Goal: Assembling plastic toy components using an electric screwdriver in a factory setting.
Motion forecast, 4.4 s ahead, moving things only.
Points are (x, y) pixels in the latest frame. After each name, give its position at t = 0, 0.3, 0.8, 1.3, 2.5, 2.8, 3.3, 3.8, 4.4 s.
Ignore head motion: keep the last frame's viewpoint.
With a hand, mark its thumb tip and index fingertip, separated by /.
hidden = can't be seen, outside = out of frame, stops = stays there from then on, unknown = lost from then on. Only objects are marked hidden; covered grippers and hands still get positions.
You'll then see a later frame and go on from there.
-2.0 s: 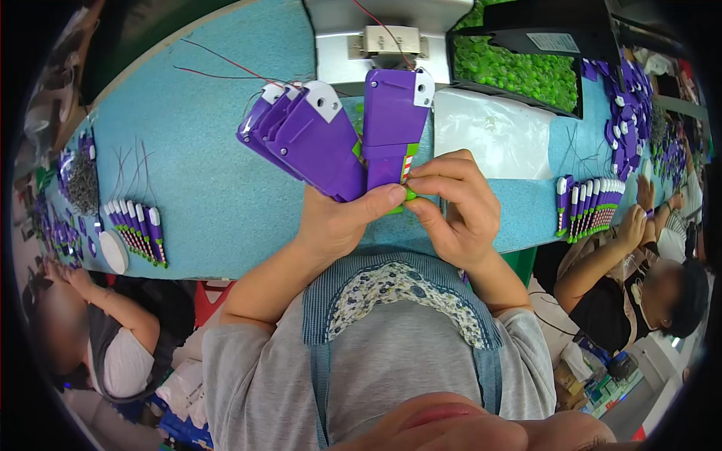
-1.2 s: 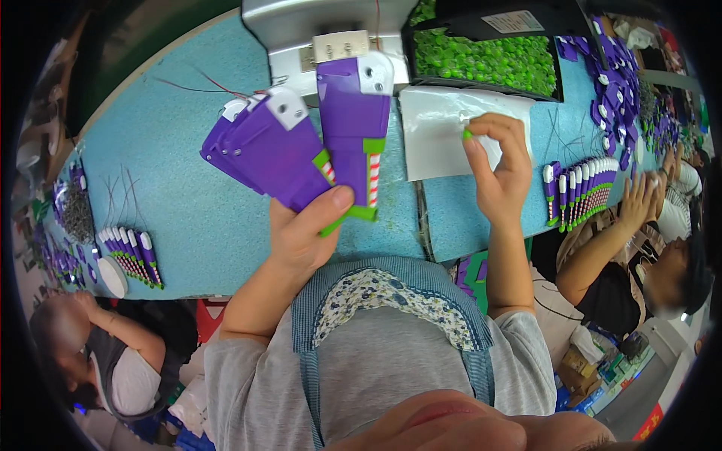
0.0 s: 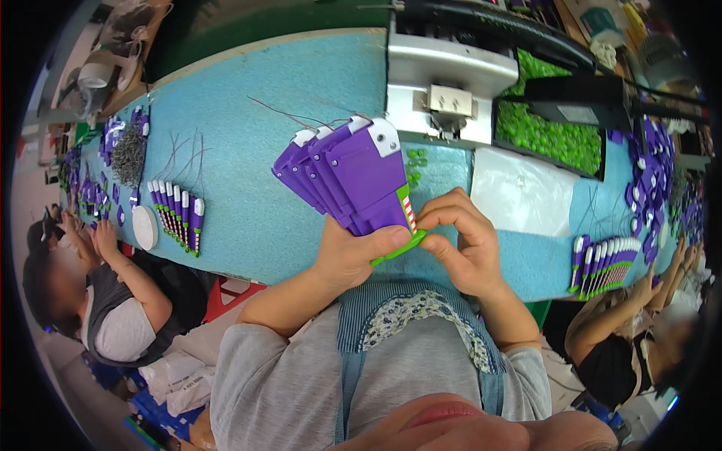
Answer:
first bunch of purple toy wings: (352, 178) (258, 24) outside outside stops
handful of small green caps: (415, 167) (415, 167) (415, 167) (415, 167) (422, 161) (413, 167) (386, 180) (377, 198) hidden
left hand: (391, 239)/(382, 183) (285, 36)/(285, 30) outside (397, 203)/(391, 150) (418, 171)/(417, 150) (406, 141)/(420, 147) (377, 149)/(397, 155) (368, 169)/(387, 173) (565, 113)/(575, 132)
right hand: (419, 246)/(423, 225) (448, 202)/(459, 190) (449, 200)/(456, 199) (427, 199)/(435, 163) (424, 161)/(420, 143) (418, 161)/(413, 140) (416, 189)/(409, 164) (424, 177)/(422, 165) (588, 263)/(597, 258)

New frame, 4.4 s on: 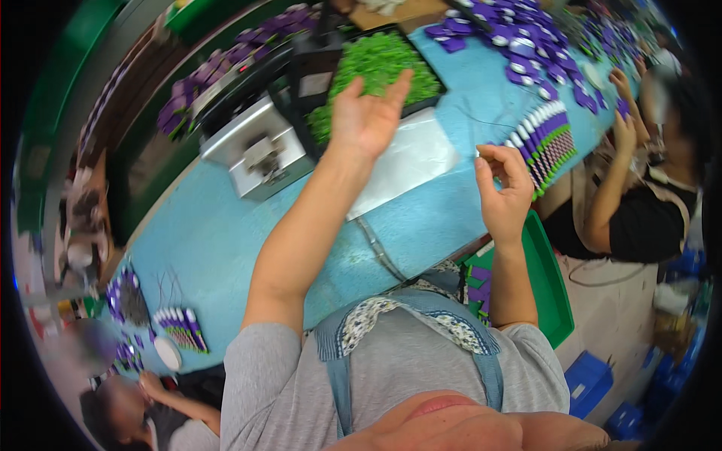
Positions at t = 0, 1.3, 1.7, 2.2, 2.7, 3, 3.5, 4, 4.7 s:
long row of purple toy wings: (543, 144) (526, 141) (525, 138) (495, 133) (186, 239) (185, 218) (176, 217) stops
black electric screwdriver: (246, 90) (246, 90) (246, 90) (246, 90) (246, 90) (246, 90) (246, 90) (246, 90) (263, 131)
left hand: (361, 79)/(392, 81) (517, 153)/(505, 157) (523, 153)/(505, 142) (494, 179)/(463, 141) (209, 243)/(207, 235) (186, 218)/(200, 218) (164, 221)/(155, 232) (219, 199)/(202, 201) (216, 191)/(199, 195)
right hand: (480, 162)/(483, 151) (533, 151)/(544, 157) (532, 151)/(543, 154) (506, 154)/(529, 141) (215, 223)/(219, 200) (216, 229)/(229, 205) (203, 225)/(200, 203) (247, 107)/(271, 60) (250, 152)/(273, 63)

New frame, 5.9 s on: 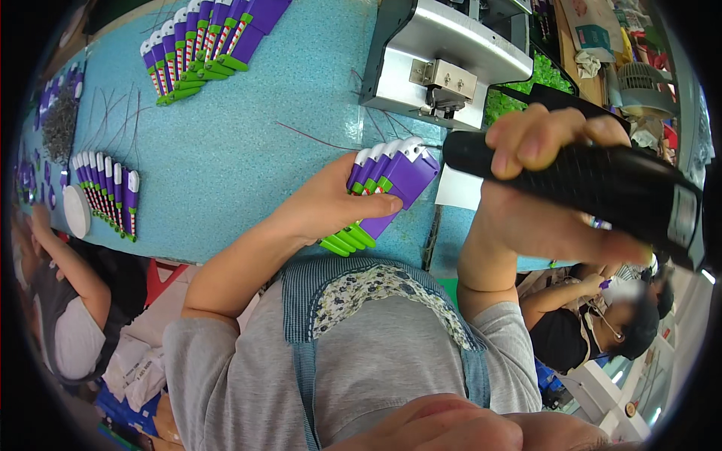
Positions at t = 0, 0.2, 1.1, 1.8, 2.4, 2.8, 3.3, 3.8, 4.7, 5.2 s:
second bunch of purple toy wings: (381, 189) (387, 193) (392, 191) (398, 190) (405, 188) (398, 195) (395, 179) (384, 181) stops
black electric screwdriver: (581, 180) (574, 203) (557, 175) (553, 170) (577, 122) (535, 166) (579, 207) (573, 120) (563, 152) (572, 117)
left hand: (402, 207)/(394, 167) (410, 208)/(404, 174) (421, 204)/(420, 168) (428, 205)/(420, 171) (427, 204)/(413, 166) (429, 214)/(417, 173) (416, 200)/(399, 157) (410, 203)/(396, 178) (412, 209)/(390, 171) (408, 203)/(393, 173)
right hand: (632, 280)/(613, 122) (618, 303)/(598, 144) (609, 265)/(560, 115) (615, 260)/(556, 101) (648, 244)/(605, 63) (600, 257)/(526, 105) (633, 314)/(630, 157) (635, 246)/(600, 84) (634, 267)/(587, 90) (660, 214)/(609, 59)

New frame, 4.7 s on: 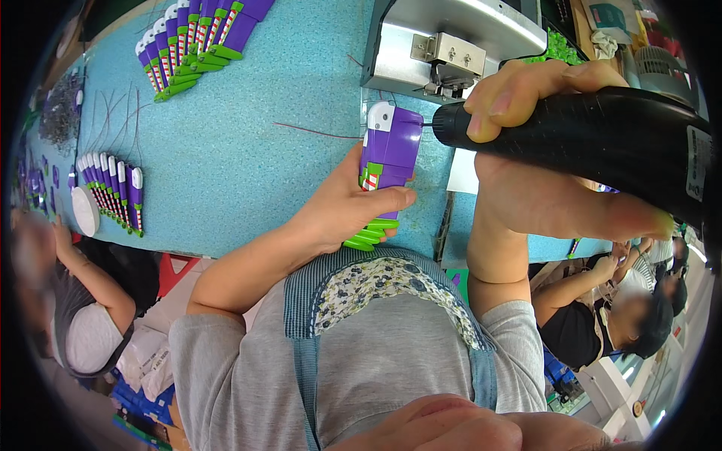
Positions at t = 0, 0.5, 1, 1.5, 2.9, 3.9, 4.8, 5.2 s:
second bunch of purple toy wings: (386, 169) (385, 166) (384, 166) (373, 160) (370, 156) (398, 205) outside outside
black electric screwdriver: (581, 133) (590, 92) (575, 123) (581, 72) (573, 136) (559, 137) (575, 171) (575, 164)
left hand: (418, 197)/(396, 157) (413, 190)/(398, 158) (414, 191)/(399, 160) (407, 177)/(399, 156) (404, 174)/(396, 149) (374, 214)/(389, 152) outside outside
right hand: (657, 273)/(607, 55) (687, 212)/(627, 23) (635, 232)/(545, 50) (699, 161)/outside (647, 235)/(575, 66) (617, 199)/(485, 87) (621, 222)/(564, 108) (615, 212)/(554, 112)

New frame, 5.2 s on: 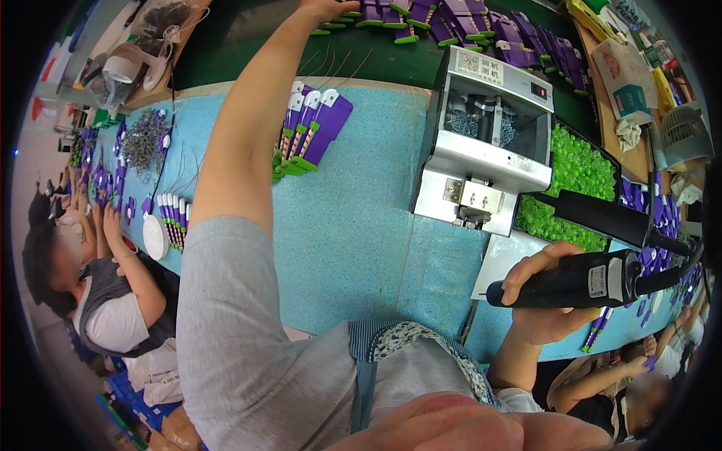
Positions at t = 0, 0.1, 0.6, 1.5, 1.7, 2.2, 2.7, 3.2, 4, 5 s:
third bunch of purple toy wings: (319, 130) (319, 130) (314, 112) (373, 238) (402, 278) (422, 284) (429, 283) (433, 287) (436, 285) (439, 287)
black electric screwdriver: (566, 282) (568, 283) (562, 302) (576, 293) (586, 260) (544, 312) (547, 289) (542, 284) (541, 275) (532, 287)
left hand: (341, 4)/outside (349, 7)/outside (324, 138)/(290, 125) (374, 264)/(352, 238) (404, 300)/(402, 266) (434, 308)/(440, 269) (441, 305)/(448, 267) (444, 308)/(449, 272) (449, 308)/(454, 272) (451, 313)/(456, 271)
right hand: (598, 319)/(556, 237) (600, 321)/(555, 240) (604, 336)/(549, 255) (621, 341)/(582, 225) (640, 335)/(610, 208) (596, 394)/(556, 260) (609, 363)/(560, 237) (602, 356)/(543, 235) (615, 350)/(551, 226) (593, 352)/(529, 221)

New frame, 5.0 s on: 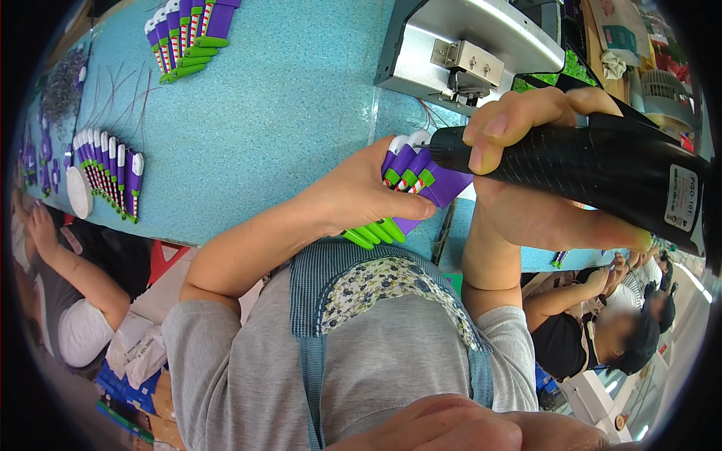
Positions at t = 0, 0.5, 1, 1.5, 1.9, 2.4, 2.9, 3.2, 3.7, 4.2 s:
third bunch of purple toy wings: (413, 183) (419, 180) (410, 189) (410, 188) (403, 161) (390, 163) (389, 165) (390, 172) (385, 167) (387, 165)
black electric screwdriver: (578, 171) (604, 156) (568, 176) (565, 174) (586, 210) (600, 126) (602, 159) (596, 171) (607, 103) (588, 160)
left hand: (438, 213)/(433, 163) (440, 212)/(433, 160) (441, 217)/(434, 166) (438, 215)/(428, 166) (425, 196)/(408, 133) (416, 194)/(400, 160) (415, 197)/(402, 162) (418, 202)/(400, 163) (417, 196)/(404, 159) (414, 195)/(401, 155)
right hand: (637, 263)/(586, 81) (667, 270)/(658, 96) (627, 273)/(573, 98) (624, 262)/(571, 97) (628, 297)/(619, 149) (645, 240)/(622, 76) (656, 266)/(646, 85) (628, 279)/(609, 112) (669, 259)/(649, 74) (625, 268)/(583, 92)

